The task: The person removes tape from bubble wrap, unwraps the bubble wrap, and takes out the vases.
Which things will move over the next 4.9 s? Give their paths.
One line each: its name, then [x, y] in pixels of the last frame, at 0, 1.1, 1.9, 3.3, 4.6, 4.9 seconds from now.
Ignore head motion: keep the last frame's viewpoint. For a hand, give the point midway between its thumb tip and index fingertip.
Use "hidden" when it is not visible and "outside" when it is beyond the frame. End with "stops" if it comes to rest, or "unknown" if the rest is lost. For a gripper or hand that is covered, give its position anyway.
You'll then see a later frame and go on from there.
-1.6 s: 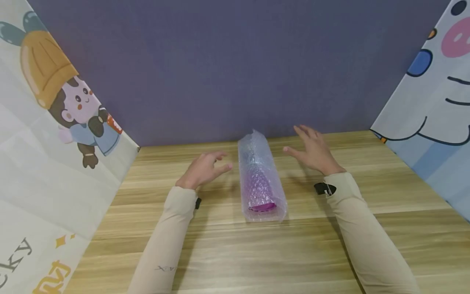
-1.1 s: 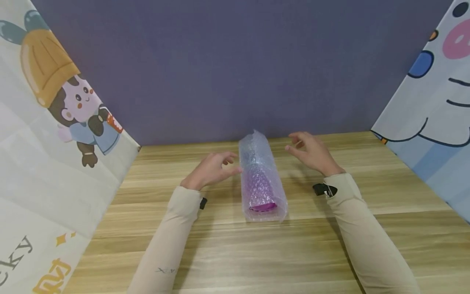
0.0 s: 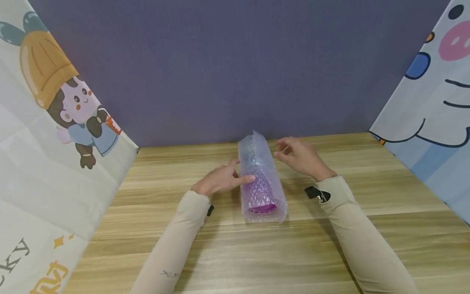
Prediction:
right hand: [278, 150] [265, 159] [264, 164] stops

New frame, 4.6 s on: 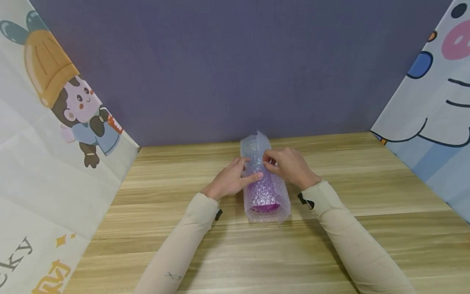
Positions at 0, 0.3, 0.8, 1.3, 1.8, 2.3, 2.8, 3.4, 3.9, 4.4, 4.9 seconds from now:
right hand: [267, 165] [268, 164] [269, 164] [269, 163] [269, 161] [270, 163] [272, 164] [275, 166] [276, 165] [279, 163] [283, 162]

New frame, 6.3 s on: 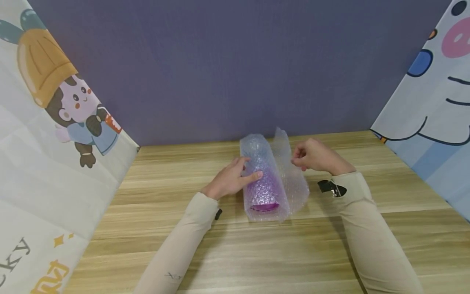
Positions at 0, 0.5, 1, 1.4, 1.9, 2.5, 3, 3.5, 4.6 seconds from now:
right hand: [297, 162] [301, 169] [307, 171] [309, 174] [313, 179] [315, 182] [318, 186] [318, 186] [289, 171]

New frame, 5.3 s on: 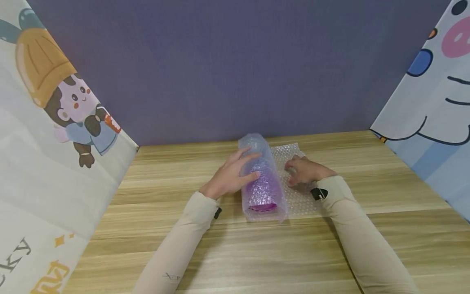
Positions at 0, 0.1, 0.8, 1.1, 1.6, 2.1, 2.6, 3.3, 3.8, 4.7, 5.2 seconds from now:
left hand: [262, 165] [264, 168] [264, 171] [262, 172] [257, 172] [254, 172] [251, 172] [251, 171] [263, 177] [267, 191] [259, 182]

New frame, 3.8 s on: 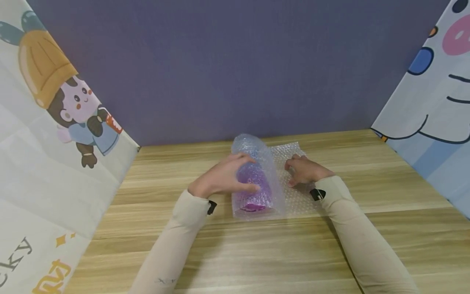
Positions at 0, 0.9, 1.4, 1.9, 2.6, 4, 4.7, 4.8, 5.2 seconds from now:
clear bubble wrap sheet: [272, 177] [270, 177] [268, 177] [265, 177] [264, 177] [260, 177] stops
left hand: [260, 177] [265, 191] [257, 182] [250, 176] [237, 166] [225, 153] [220, 152] [220, 153] [220, 160]

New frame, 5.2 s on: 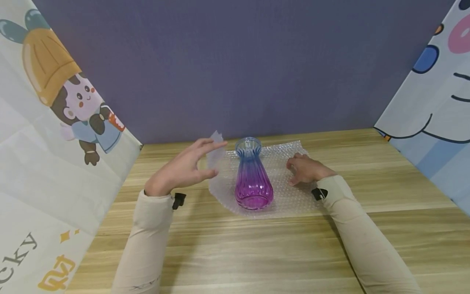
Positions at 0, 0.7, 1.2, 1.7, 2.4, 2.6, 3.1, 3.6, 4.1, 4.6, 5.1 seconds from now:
clear bubble wrap sheet: [261, 176] [258, 178] [254, 179] [251, 180] [247, 181] [245, 181] stops
left hand: [223, 159] [219, 170] [211, 168] [202, 170] [184, 179] [178, 178] [172, 176] [199, 154] [222, 166] [227, 177] [228, 180]

